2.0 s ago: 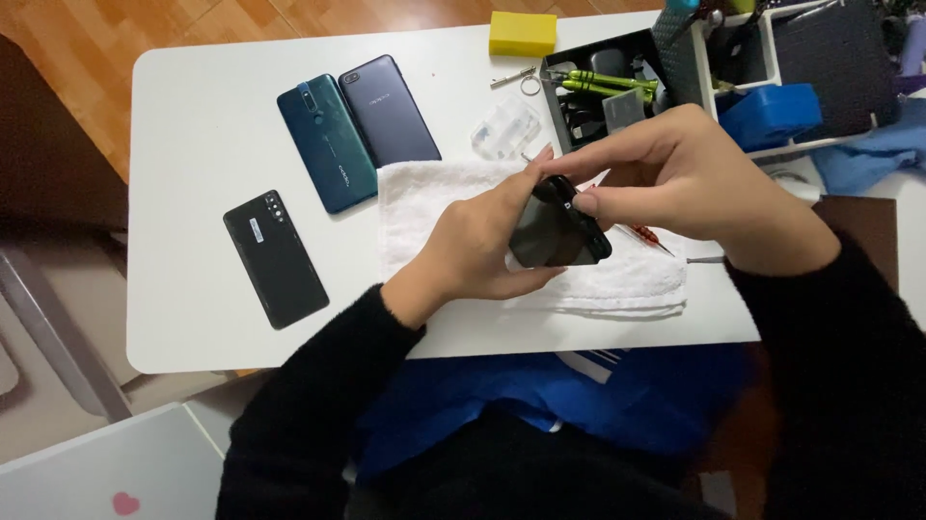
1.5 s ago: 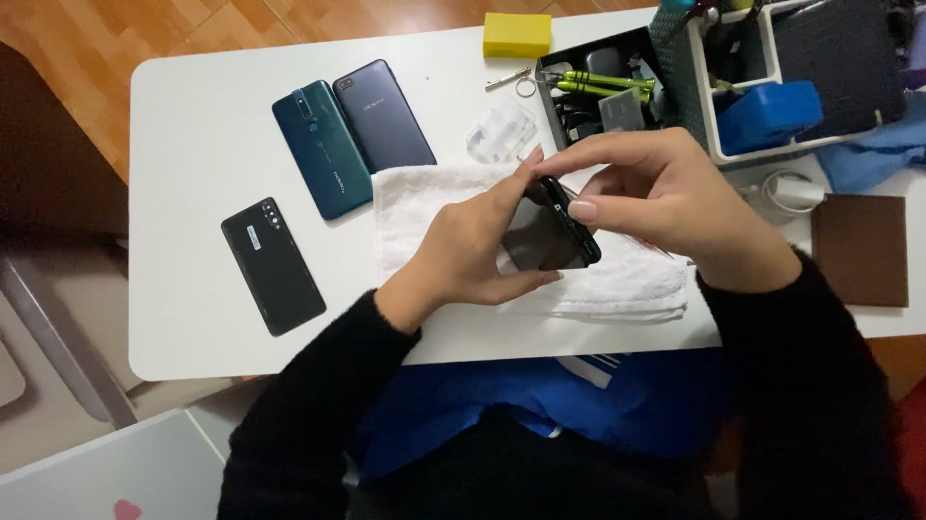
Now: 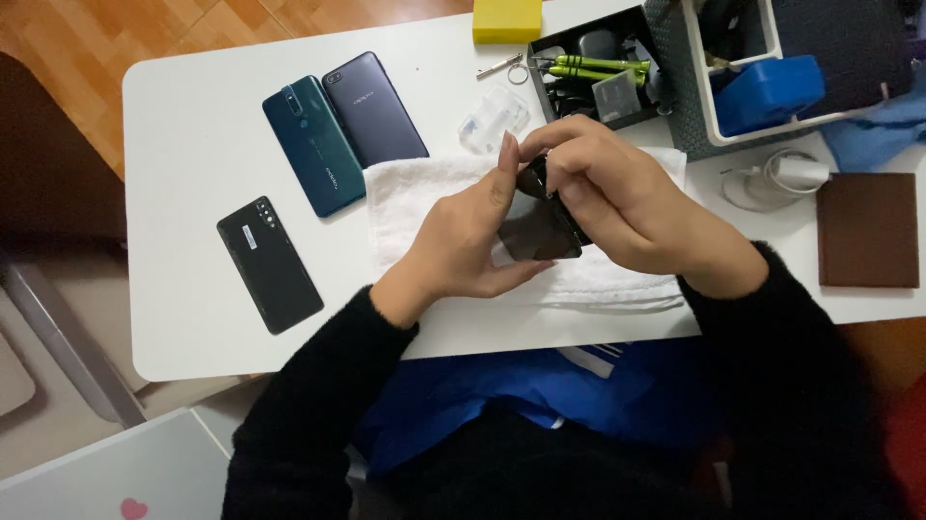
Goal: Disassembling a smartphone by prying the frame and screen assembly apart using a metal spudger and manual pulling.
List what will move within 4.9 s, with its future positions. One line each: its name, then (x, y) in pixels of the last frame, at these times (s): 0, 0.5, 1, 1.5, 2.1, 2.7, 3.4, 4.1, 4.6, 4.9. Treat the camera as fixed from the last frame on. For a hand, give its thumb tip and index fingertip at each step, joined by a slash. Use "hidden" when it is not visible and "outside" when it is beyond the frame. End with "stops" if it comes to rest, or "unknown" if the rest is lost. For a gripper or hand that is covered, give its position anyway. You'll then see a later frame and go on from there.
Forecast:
opened black smartphone with orange flex cables: (541, 217) (540, 207) (478, 160) (488, 159) (524, 204) (529, 204) (531, 213) stops
left hand: (550, 259)/(507, 146) (548, 254)/(507, 134) (515, 204)/(446, 100) (505, 207)/(468, 91) (485, 245)/(474, 159) (487, 237)/(475, 153) (498, 251)/(498, 163) (518, 253)/(528, 173) stops
right hand: (568, 179)/(552, 185) (573, 164)/(553, 168) (549, 179)/(523, 108) (536, 242)/(527, 143) (573, 245)/(555, 174) (568, 245)/(571, 156) (568, 253)/(565, 171) (573, 267)/(571, 184) (590, 267)/(628, 180) (589, 262)/(608, 202)

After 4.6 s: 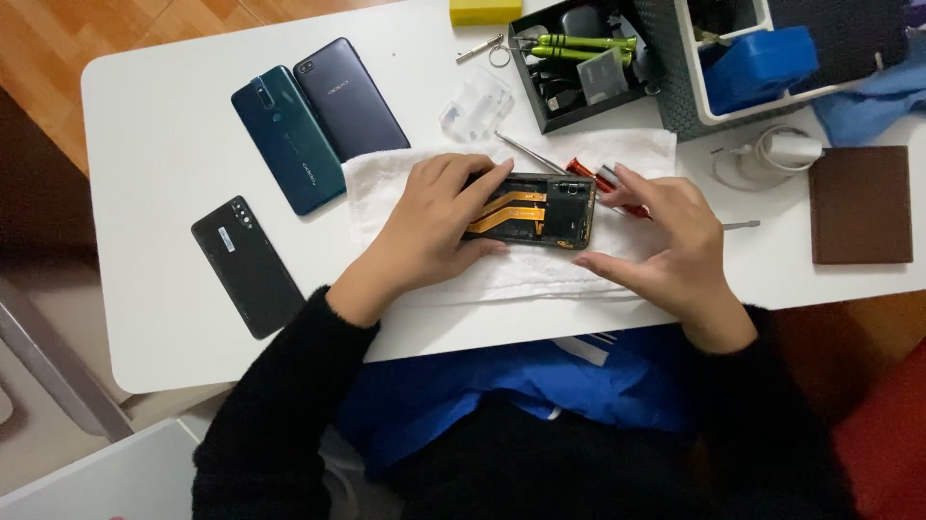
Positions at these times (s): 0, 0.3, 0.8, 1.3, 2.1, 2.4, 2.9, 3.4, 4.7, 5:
opened black smartphone with orange flex cables: (519, 209) (516, 209) (517, 210) (508, 209) (510, 212) (508, 213) (509, 213) (508, 212) (499, 213) (499, 212)
left hand: (504, 246)/(511, 163) (500, 246)/(507, 162) (502, 243)/(507, 158) (509, 249)/(521, 176) (512, 254)/(524, 182) (517, 256)/(525, 186) (512, 253)/(530, 212) (514, 252)/(535, 212) (505, 248)/(519, 208) (506, 247)/(519, 207)
right hand: (579, 259)/(614, 167) (577, 254)/(594, 191) (565, 254)/(560, 220) (569, 266)/(525, 243) (588, 272)/(576, 235) (595, 286)/(578, 237) (595, 290)/(575, 244) (596, 274)/(584, 239) (554, 250)/(550, 249) (554, 248)/(551, 248)

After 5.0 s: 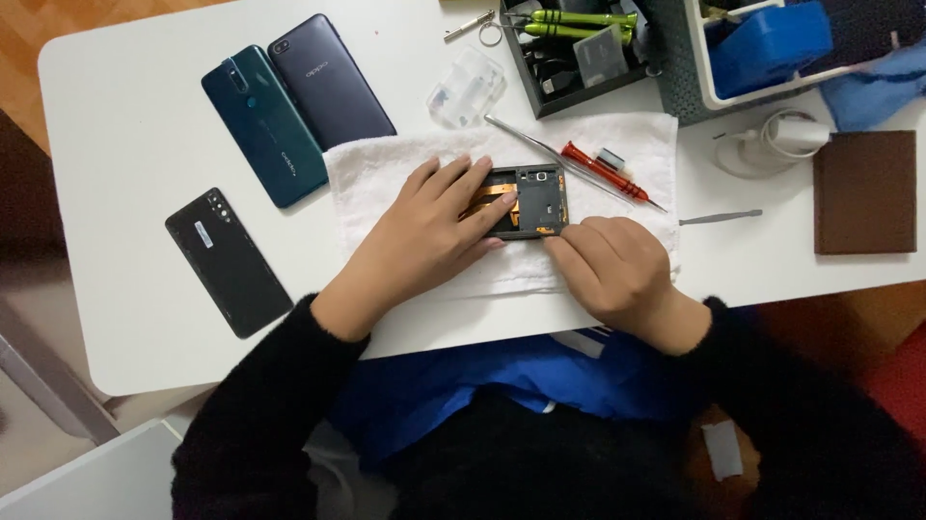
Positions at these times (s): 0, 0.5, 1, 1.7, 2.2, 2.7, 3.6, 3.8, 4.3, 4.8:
left hand: (501, 239)/(514, 196) (504, 238)/(517, 197) (507, 236)/(516, 192) (504, 241)/(510, 163) (504, 243)/(513, 159) (503, 243)/(514, 159) (502, 249)/(516, 163) (497, 246)/(510, 159) (498, 248)/(512, 167) (501, 258)/(515, 175)
right hand: (552, 240)/(549, 240) (554, 239)/(551, 238) (565, 221)/(567, 215) (571, 225)/(576, 213) (579, 228)/(590, 178) (594, 205)/(585, 160) (569, 199)/(558, 213) (573, 200)/(560, 221) (566, 206)/(564, 221) (565, 200)/(562, 217)

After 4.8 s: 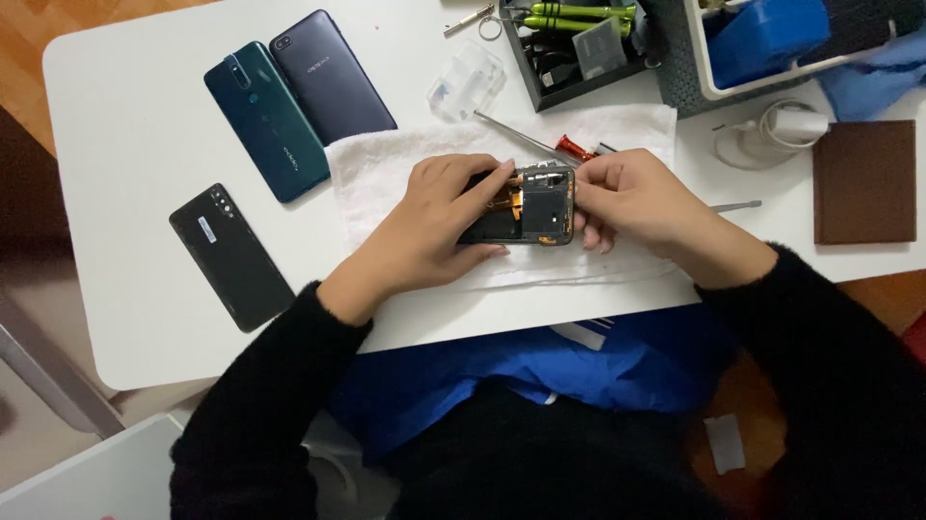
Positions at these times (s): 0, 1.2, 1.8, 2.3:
left hand: (501, 247)/(513, 165) (495, 233)/(503, 148) (501, 242)/(504, 159) (501, 240)/(504, 161)
right hand: (564, 190)/(561, 207) (568, 195)/(562, 211) (570, 210)/(579, 212) (529, 269)/(545, 276)

